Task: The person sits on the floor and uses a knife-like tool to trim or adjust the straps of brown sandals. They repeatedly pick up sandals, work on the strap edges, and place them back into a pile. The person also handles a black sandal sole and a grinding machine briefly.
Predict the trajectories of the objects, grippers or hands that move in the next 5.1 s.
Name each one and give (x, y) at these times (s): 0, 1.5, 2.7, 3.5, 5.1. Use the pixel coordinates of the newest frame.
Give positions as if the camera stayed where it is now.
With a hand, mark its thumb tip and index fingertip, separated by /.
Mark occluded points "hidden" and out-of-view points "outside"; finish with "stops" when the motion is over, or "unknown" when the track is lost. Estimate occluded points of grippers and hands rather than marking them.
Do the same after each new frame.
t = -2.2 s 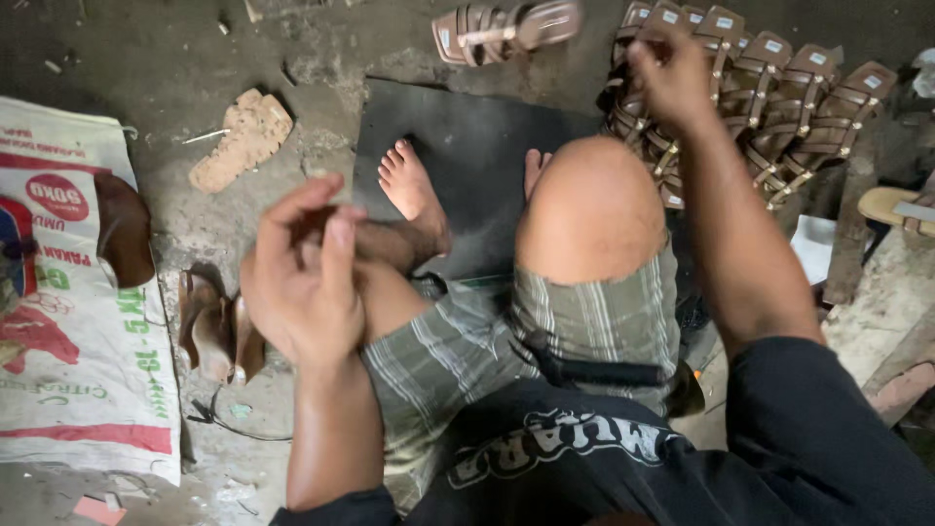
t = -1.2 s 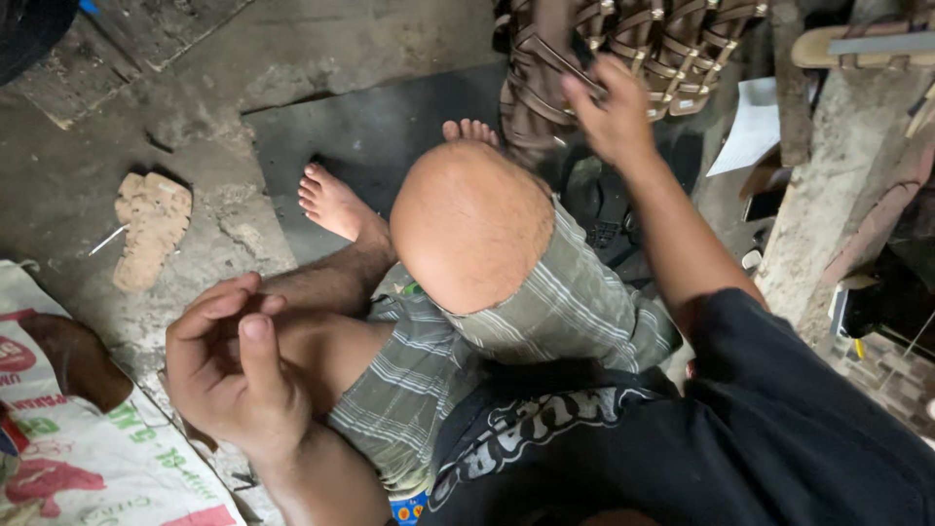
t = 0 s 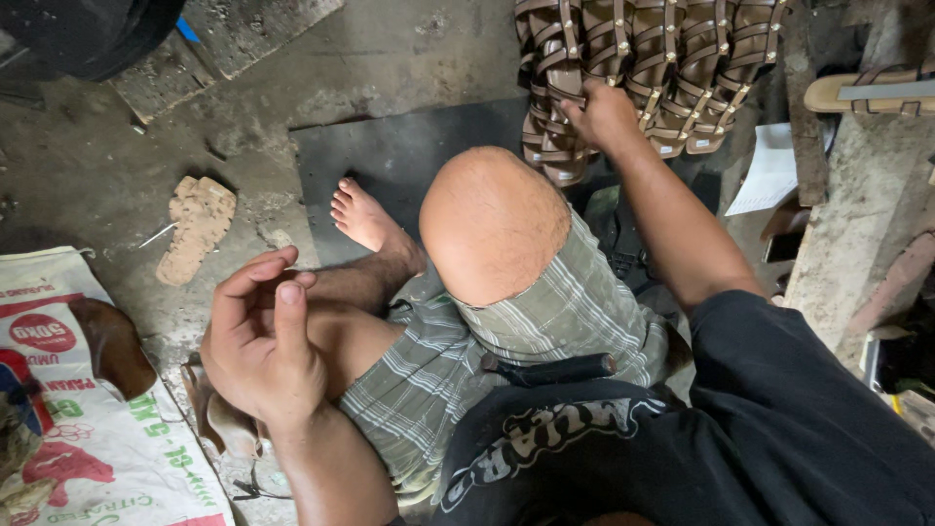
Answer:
left hand: (290, 280)/(275, 267) (56, 2)/outside outside outside outside

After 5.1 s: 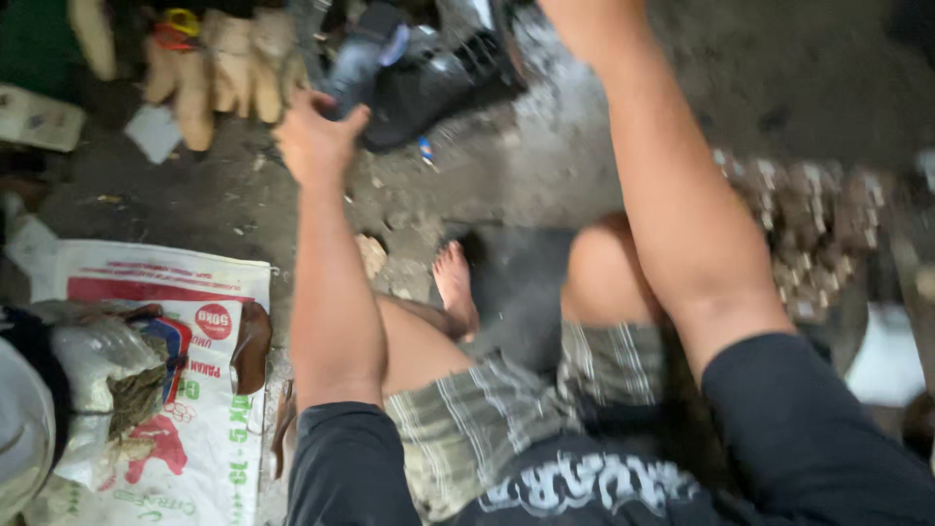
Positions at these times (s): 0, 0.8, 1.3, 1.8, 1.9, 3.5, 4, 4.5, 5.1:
brown strappy sandal with tan underside: hidden hidden outside (894, 422) (847, 429) hidden hidden hidden (607, 414)
black sandal sole: (358, 66) (587, 302) (644, 280) (644, 280) (644, 280) (644, 280) (644, 280) (644, 280) (658, 311)
black-handled cobbler's tool: hidden (590, 401) (646, 400) hidden hidden hidden (522, 407) hidden hidden
left hand: (363, 112)/(325, 104) (568, 295)/(558, 291) (648, 456)/(632, 404) (693, 477)/(706, 473) (713, 489)/(737, 468) (547, 145)/(515, 128) (534, 155)/(502, 135) (397, 78)/(315, 60) (548, 360)/(534, 310)

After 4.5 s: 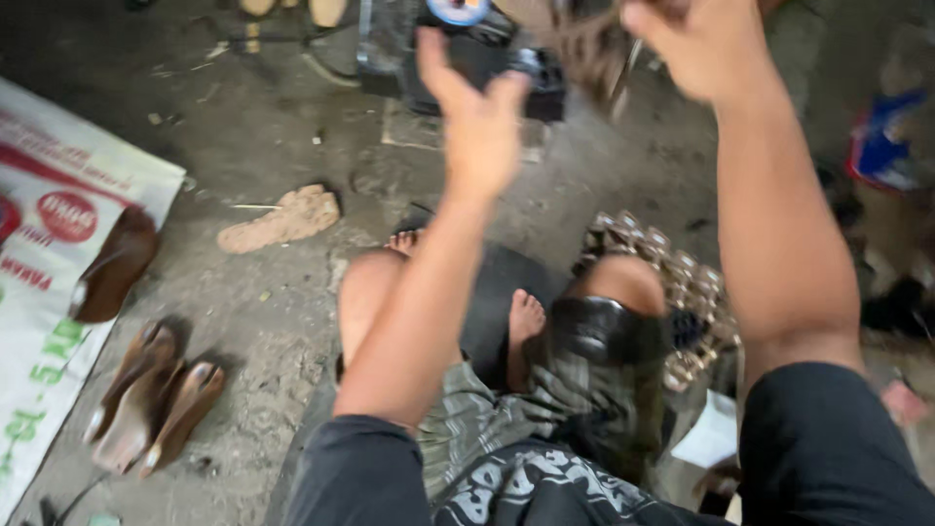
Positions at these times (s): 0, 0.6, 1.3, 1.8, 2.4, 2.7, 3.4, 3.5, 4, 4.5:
brown strappy sandal with tan underside: hidden (621, 459) (603, 510) (598, 513) outside outside (607, 511) (610, 507) (621, 489) (685, 484)
black sandal sole: (617, 330) (614, 367) (692, 464) (614, 508) (619, 525) outside outside outside (573, 487) (691, 483)
left hand: (528, 83)/(446, 21) (592, 399)/(584, 349) (580, 486)/(582, 420) outside/(603, 472) outside/(614, 485) outside/(615, 489) outside/(634, 489) outside/(634, 490) (546, 490)/(546, 443) outside/(605, 499)

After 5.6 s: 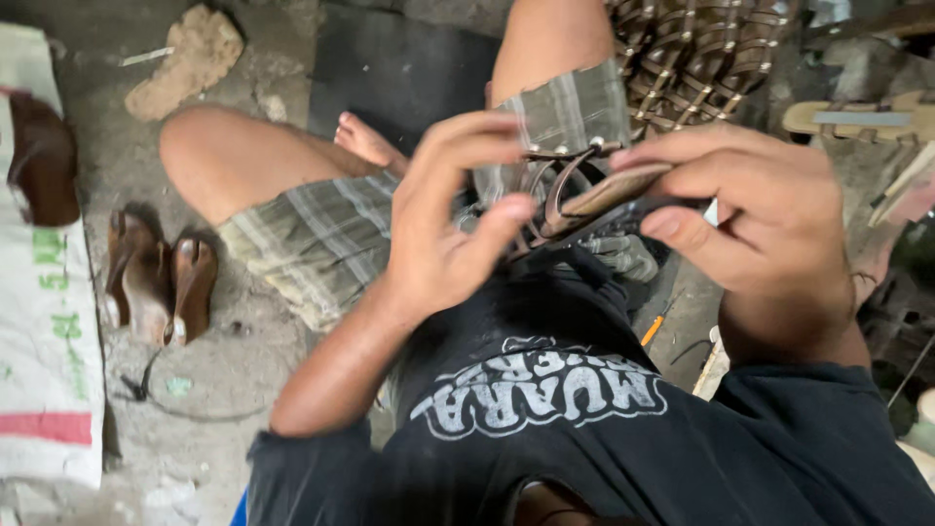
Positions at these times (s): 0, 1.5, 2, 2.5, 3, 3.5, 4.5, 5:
brown strappy sandal with tan underside: (584, 193) (532, 209) (496, 184) (466, 177) (448, 249) (451, 175) (492, 166) (555, 159)
black sandal sole: (599, 226) (544, 251) (516, 219) (481, 215) (445, 203) (462, 152) (505, 147) (571, 135)
left hand: (534, 208)/(518, 162) (495, 276)/(499, 233) (488, 238)/(476, 196) (438, 211)/(423, 194) (327, 206)/(330, 177) (515, 176)/(497, 133) (519, 167)/(507, 153) (557, 158)/(541, 132)
right hand: (641, 217)/(657, 201) (602, 232)/(607, 220) (541, 212)/(547, 189) (511, 187)/(514, 172) (551, 215)/(550, 163) (548, 155)/(558, 103) (580, 162)/(571, 127) (640, 152)/(640, 113)

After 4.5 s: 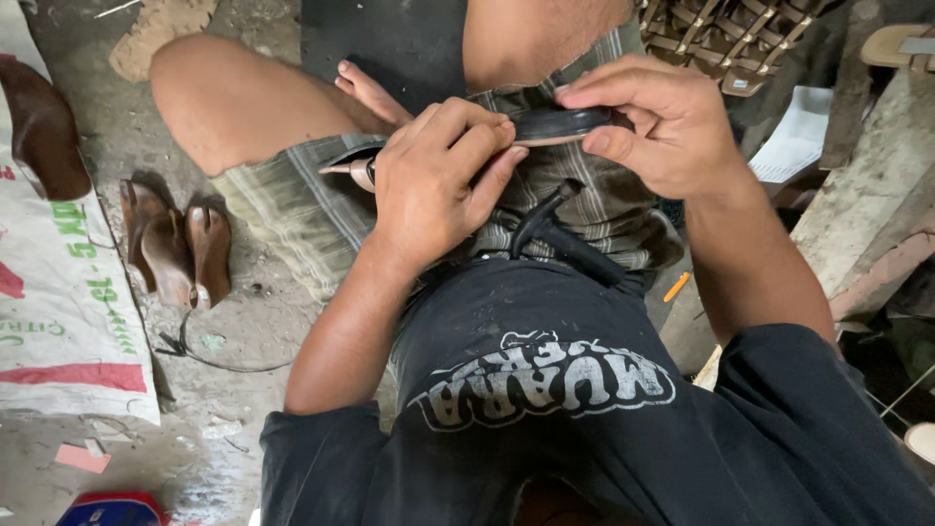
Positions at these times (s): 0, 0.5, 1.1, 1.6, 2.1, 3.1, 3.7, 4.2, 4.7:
brown strappy sandal with tan underside: (489, 150) (554, 161) (557, 242) (515, 262) (378, 251) (461, 317) (462, 301) (446, 299) (438, 277)
black sandal sole: (504, 129) (573, 133) (571, 153) (511, 205) (329, 184) (449, 270) (451, 255) (436, 251) (417, 224)
black-handled cobbler's tool: (567, 243) (567, 243) (567, 243) (557, 221) (551, 206) (609, 303) (633, 297) (605, 291) (567, 267)
left hand: (520, 152)/(505, 138) (557, 158)/(538, 130) (539, 247)/(502, 198) (526, 260)/(462, 218) (309, 218)/(261, 142) (479, 305)/(435, 243) (487, 285)/(449, 233) (477, 285)/(424, 224) (458, 266)/(395, 198)
right hand: (591, 141)/(581, 100) (654, 156)/(658, 105) (571, 250)/(572, 185) (553, 256)/(568, 184) (567, 235)/(545, 171) (520, 294)/(528, 275) (510, 289)/(509, 280) (500, 283)/(498, 276) (478, 255)/(479, 248)

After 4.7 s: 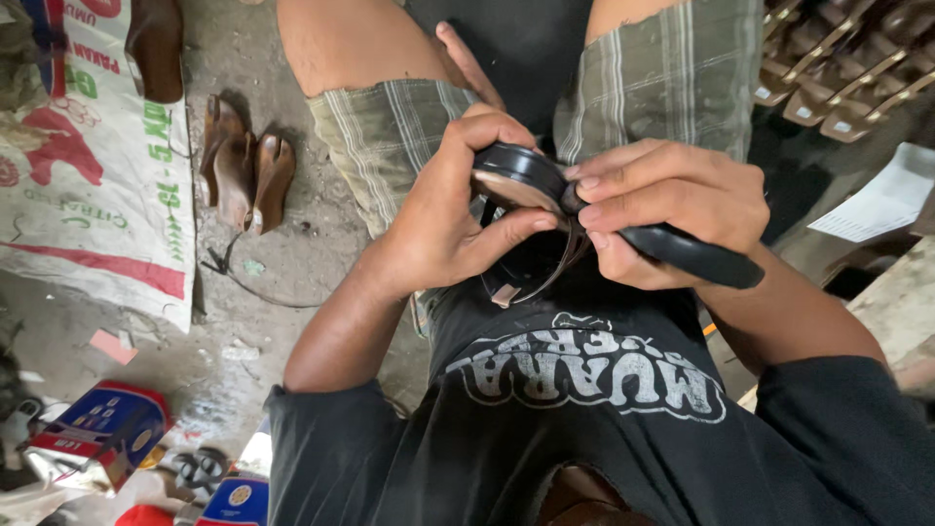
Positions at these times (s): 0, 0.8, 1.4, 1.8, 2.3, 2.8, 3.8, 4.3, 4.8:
brown strappy sandal with tan underside: (529, 226) (514, 245) (509, 183) (561, 70) (500, 162) (549, 202) (562, 197) (529, 184) (527, 187)
black sandal sole: (523, 169) (495, 193) (431, 115) (483, 138) (533, 162) (583, 202) (598, 207) (571, 184) (566, 187)
black-handled cobbler's tool: (665, 243) (658, 210) (774, 155) (657, 174) (636, 292) (683, 284) (691, 268) (668, 234) (674, 231)
left hand: (548, 222)/(513, 137) (531, 247)/(486, 154) (397, 155)/(408, 94) (554, 180)/(532, 126) (517, 192)/(461, 70) (569, 277)/(524, 98) (564, 283)/(532, 124) (539, 211)/(495, 79) (542, 236)/(475, 52)
right hand: (581, 209)/(586, 202) (589, 240)/(582, 224) (638, 177)/(635, 144) (590, 179)/(618, 116) (568, 293)/(582, 231) (621, 278)/(621, 267) (616, 289)/(617, 279) (604, 244)/(603, 232) (604, 245)/(604, 234)

